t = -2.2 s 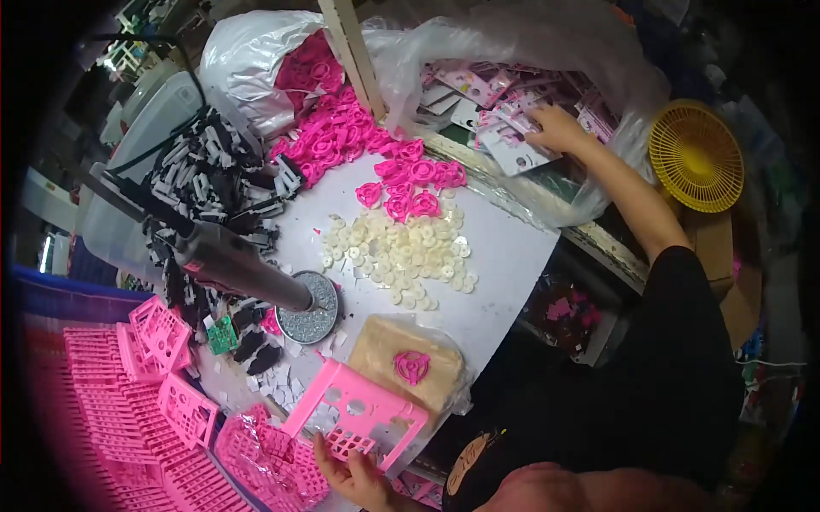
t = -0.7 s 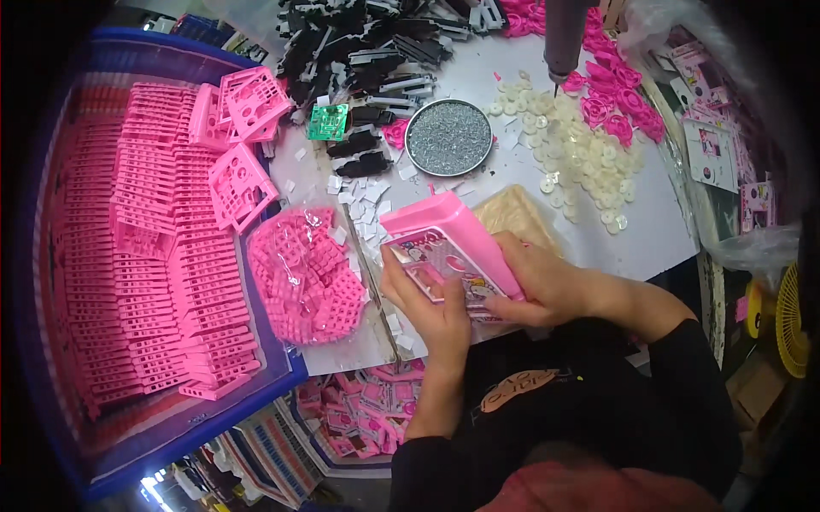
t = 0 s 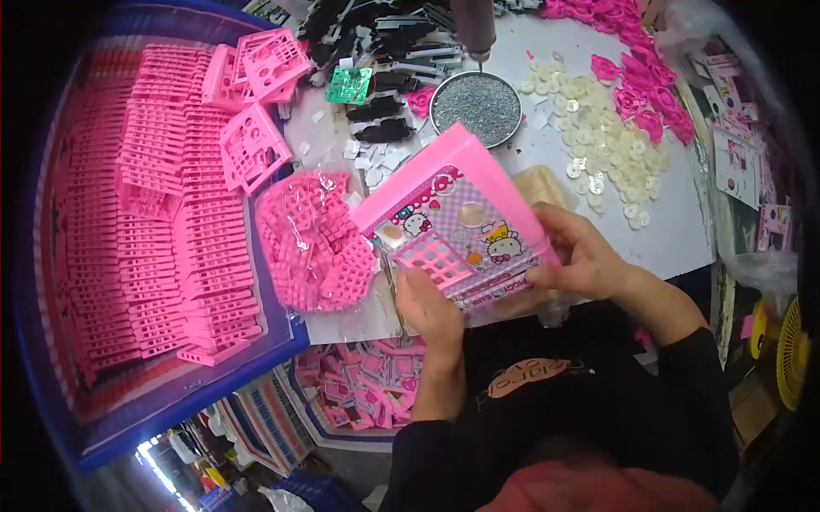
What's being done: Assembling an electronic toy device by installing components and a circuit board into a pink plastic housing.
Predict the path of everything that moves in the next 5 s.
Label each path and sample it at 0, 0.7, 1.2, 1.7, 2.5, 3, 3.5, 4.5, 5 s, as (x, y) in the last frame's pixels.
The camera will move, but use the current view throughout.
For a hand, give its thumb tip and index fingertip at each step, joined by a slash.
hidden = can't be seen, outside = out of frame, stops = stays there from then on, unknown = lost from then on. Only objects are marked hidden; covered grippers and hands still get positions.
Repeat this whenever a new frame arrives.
pink plastic housing panel: (457, 220) (525, 236) (525, 227) (520, 230) (508, 233) (507, 230) stops
electric screwdriver: (473, 26) (473, 26) (473, 26) (473, 26) (473, 26) (473, 26) (473, 26) (663, 211) (642, 206)
left hand: (399, 271)/(430, 254) (465, 267)/(498, 236) (527, 289)/(535, 260) (513, 247)/(509, 233) (527, 274)/(528, 252) (517, 231)/(512, 217) (471, 121)/(468, 119) (543, 266)/(540, 262) (547, 268)/(541, 246)
right hand: (530, 283)/(506, 228) (567, 229)/(544, 197) (575, 119)/(572, 112) (556, 162)/(535, 148) (547, 237)/(546, 224) (549, 233)/(546, 215) (559, 142)/(563, 106) (596, 280)/(583, 217) (558, 252)/(566, 211)

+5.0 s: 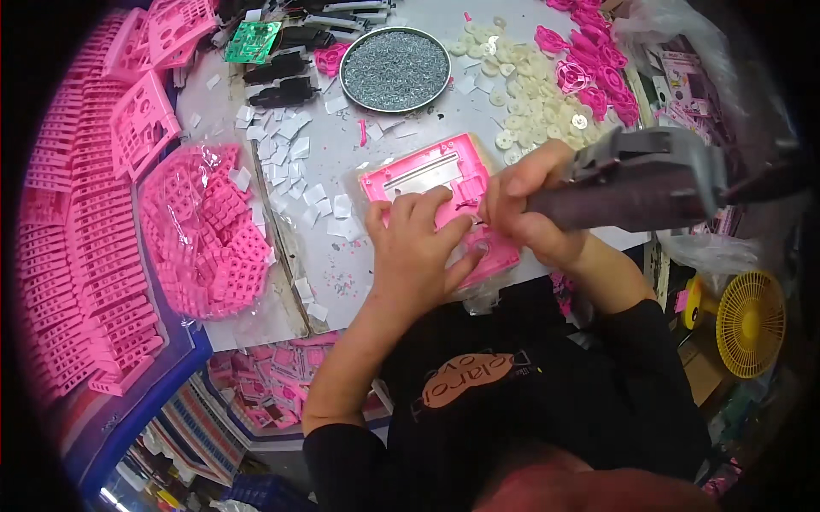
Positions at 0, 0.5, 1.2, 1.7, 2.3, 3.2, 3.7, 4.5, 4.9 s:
electric screwdriver: (621, 189) (558, 181) outside stops
pink keypad button grid: hidden hidden (348, 264) (420, 240) stops
brown circuit board with wires: hidden hidden hidden hidden hidden (356, 107) (418, 280) (339, 266) (338, 251)
left hand: (472, 249)/(466, 224) (461, 246)/(457, 222) (333, 276)/(328, 273) (409, 271)/(403, 254) (375, 292)/(373, 274) (311, 170)/(307, 163) (396, 295)/(392, 284) (336, 293)/(348, 254) (320, 268)/(334, 225)
right hand: (504, 237)/(513, 187) (477, 233)/(473, 189) (471, 207)/(504, 132) (421, 231)/(420, 214) (447, 306)/(405, 236) (389, 79)/(338, 85) (404, 267)/(384, 245) (419, 237)/(399, 243) (400, 229)/(396, 231)

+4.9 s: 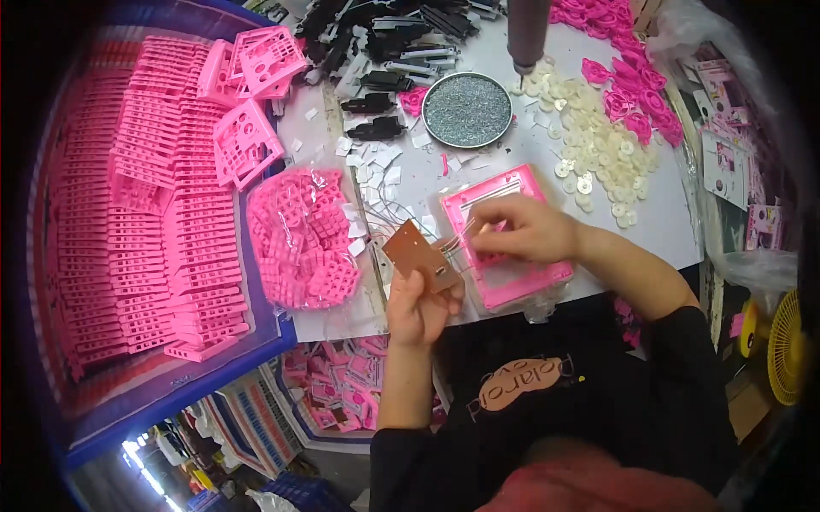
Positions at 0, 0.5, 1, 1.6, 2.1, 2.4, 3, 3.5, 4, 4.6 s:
electric screwdriver: (527, 31) (527, 31) (527, 31) (527, 31) (527, 31) (527, 31) (527, 31) (527, 31) (576, 92) (630, 195)
brown circuit board with wires: (422, 257) (444, 275) (535, 324) (476, 244) (468, 239) (472, 236) (482, 232) (478, 237) (485, 236) (472, 236)
left hand: (406, 270)/(420, 237) (446, 288)/(451, 262) (529, 343)/(537, 330) (503, 343)/(498, 299) (496, 297)/(485, 264) (501, 294)/(488, 258) (465, 116)/(458, 115) (433, 88)/(429, 96) (496, 267)/(490, 265) (494, 263)/(492, 256)
right hand: (472, 242)/(469, 245) (528, 229)/(528, 242) (600, 324)/(575, 260) (490, 236)/(477, 225) (488, 218)/(472, 181) (518, 281)/(494, 243) (514, 280)/(494, 245) (510, 281)/(490, 246) (609, 40)/(598, 7) (502, 243)/(503, 188)

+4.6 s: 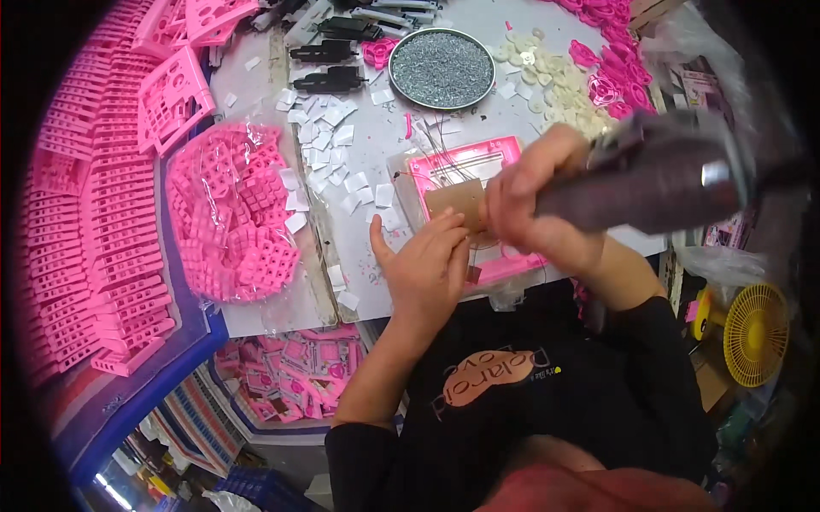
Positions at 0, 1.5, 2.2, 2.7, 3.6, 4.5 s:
electric screwdriver: (641, 186) (658, 113) (636, 102) (691, 208) (704, 160) (671, 163)
left hand: (461, 242)/(461, 235) (428, 81)/(417, 78) (422, 48)/(411, 49) (474, 250)/(476, 245) (482, 249)/(486, 240) (429, 79)/(424, 80)
right hand: (521, 226)/(517, 157) (548, 145)/(542, 105) (521, 143)/(520, 109) (591, 268)/(573, 196) (605, 174)/(601, 132) (561, 209)/(555, 161)

